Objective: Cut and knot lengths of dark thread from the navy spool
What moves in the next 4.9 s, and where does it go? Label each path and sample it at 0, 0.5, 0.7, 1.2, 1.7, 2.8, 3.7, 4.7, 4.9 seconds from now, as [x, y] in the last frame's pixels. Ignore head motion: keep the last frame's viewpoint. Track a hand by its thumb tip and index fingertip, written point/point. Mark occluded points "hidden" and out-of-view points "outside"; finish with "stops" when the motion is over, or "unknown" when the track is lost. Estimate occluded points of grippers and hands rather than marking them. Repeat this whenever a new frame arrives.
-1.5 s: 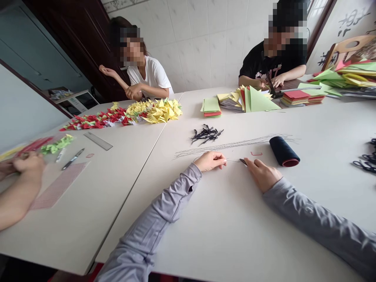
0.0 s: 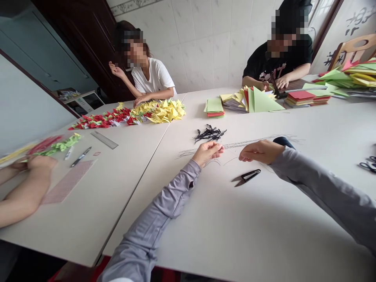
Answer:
length of dark thread: [217, 161] [221, 164] [228, 151] [228, 154] [234, 148] [233, 155] [232, 144] [240, 137] [239, 139]
left hand: [225, 144]/[222, 148] [227, 143]/[226, 152] [230, 144]/[229, 152] [228, 144]/[225, 150] [233, 147]/[232, 155] [235, 149]/[233, 154] [228, 140]/[226, 143] [193, 142]/[189, 147] [191, 143]/[187, 148]
right hand: [243, 154]/[240, 161] [246, 150]/[246, 152] [234, 152]/[232, 148] [233, 163]/[233, 161] [238, 153]/[239, 153] [235, 156]/[235, 157] [238, 150]/[235, 144] unknown

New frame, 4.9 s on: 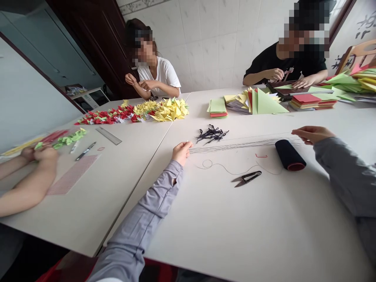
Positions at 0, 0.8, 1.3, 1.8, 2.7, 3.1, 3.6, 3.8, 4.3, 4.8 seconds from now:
navy thread spool: [290, 155] [290, 155] [290, 155] [290, 155] [296, 156] [300, 160] [305, 157] [281, 153] [286, 156] [292, 159]
length of dark thread: [227, 171] [227, 171] [227, 171] [215, 162] [229, 167] [224, 169] [222, 169] [224, 170] [227, 169] [233, 169]
left hand: [194, 141]/[190, 145] [181, 137]/[186, 143] [230, 146]/[231, 153] [259, 151]/[259, 158] [202, 140]/[200, 146] [166, 137]/[165, 140] [155, 133]/[155, 139] [173, 129]/[173, 137] [230, 143]/[229, 155] [234, 155]/[234, 158]
right hand: [288, 132]/[292, 135] [291, 131]/[291, 130] [265, 164]/[266, 164] [265, 156]/[266, 159] [284, 155]/[287, 157] [292, 160]/[288, 152] [297, 155]/[298, 152] [276, 155]/[275, 146] [261, 147]/[257, 140] [238, 146]/[236, 147]

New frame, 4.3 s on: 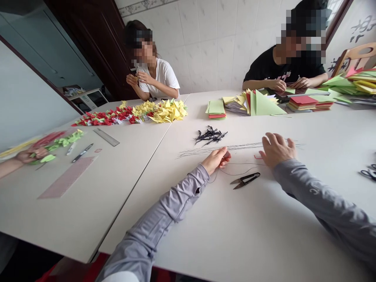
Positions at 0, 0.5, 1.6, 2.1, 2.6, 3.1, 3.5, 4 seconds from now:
length of dark thread: [227, 172] [233, 172] [235, 172] [235, 172] [235, 172] [235, 172] [234, 171] [231, 170]
left hand: [229, 146]/[229, 157] [233, 158]/[234, 160] [231, 143]/[237, 150] [242, 151]/[243, 155] [239, 151]/[239, 155] [238, 152]/[237, 156] [235, 147]/[235, 151] [229, 142]/[230, 145]
right hand: [260, 149]/[256, 142] [238, 149]/[235, 149] [237, 143]/[238, 148] [237, 145]/[239, 149] [239, 143]/[239, 146] [236, 145]/[237, 149] [237, 145]/[236, 148] [231, 151]/[231, 155]

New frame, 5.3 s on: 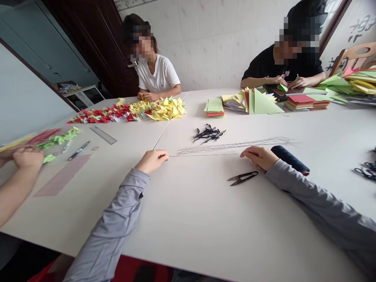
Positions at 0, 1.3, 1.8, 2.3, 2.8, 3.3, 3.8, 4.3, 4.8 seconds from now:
black thread snips: [244, 178] [244, 178] [244, 178] [244, 178] [244, 178] [244, 178] [247, 162] [250, 163] [251, 157]
length of dark thread: [204, 155] [196, 159] [197, 159] [198, 159] [233, 152] [231, 155] [233, 153] stops
left hand: [168, 157]/[167, 161] [233, 145]/[233, 149] [234, 149]/[234, 153] [236, 153]/[234, 158] [230, 155]/[228, 159] [229, 155]/[226, 160] stops
right hand: [245, 153]/[242, 158] [237, 154]/[233, 158] [240, 151]/[235, 155] [240, 152]/[236, 155] [249, 150]/[245, 152] [248, 170]/[242, 163] [253, 163]/[248, 163] [249, 153]/[251, 166] [247, 147]/[251, 162]

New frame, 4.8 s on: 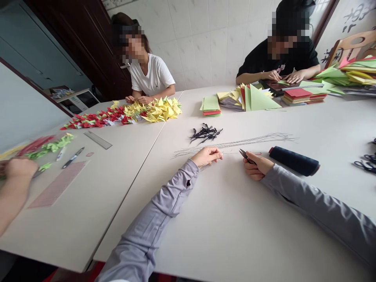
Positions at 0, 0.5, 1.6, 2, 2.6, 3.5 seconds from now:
black thread snips: [247, 157] [246, 158] [232, 174] [236, 172] stops
length of dark thread: [230, 154] [231, 154] [225, 154] [226, 155] [227, 146] [218, 149]
left hand: [225, 155]/[221, 159] [225, 155]/[221, 159] [225, 153]/[221, 158] [227, 149]/[225, 158] [219, 141]/[218, 145] [214, 137]/[213, 142]
right hand: [243, 147]/[247, 162] [242, 147]/[248, 162] [238, 168]/[230, 168] [229, 154]/[229, 148] [240, 149]/[239, 151] [220, 154]/[225, 155]

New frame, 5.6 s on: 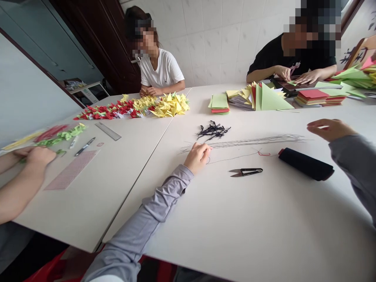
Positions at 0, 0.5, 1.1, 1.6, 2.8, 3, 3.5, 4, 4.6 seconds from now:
left hand: [209, 150]/[212, 152] [214, 149]/[217, 150] [214, 149]/[216, 151] [214, 149]/[215, 152] [216, 144]/[218, 146] [213, 145]/[215, 149] [214, 149]/[216, 150] [213, 148]/[216, 149] [211, 145]/[213, 147]

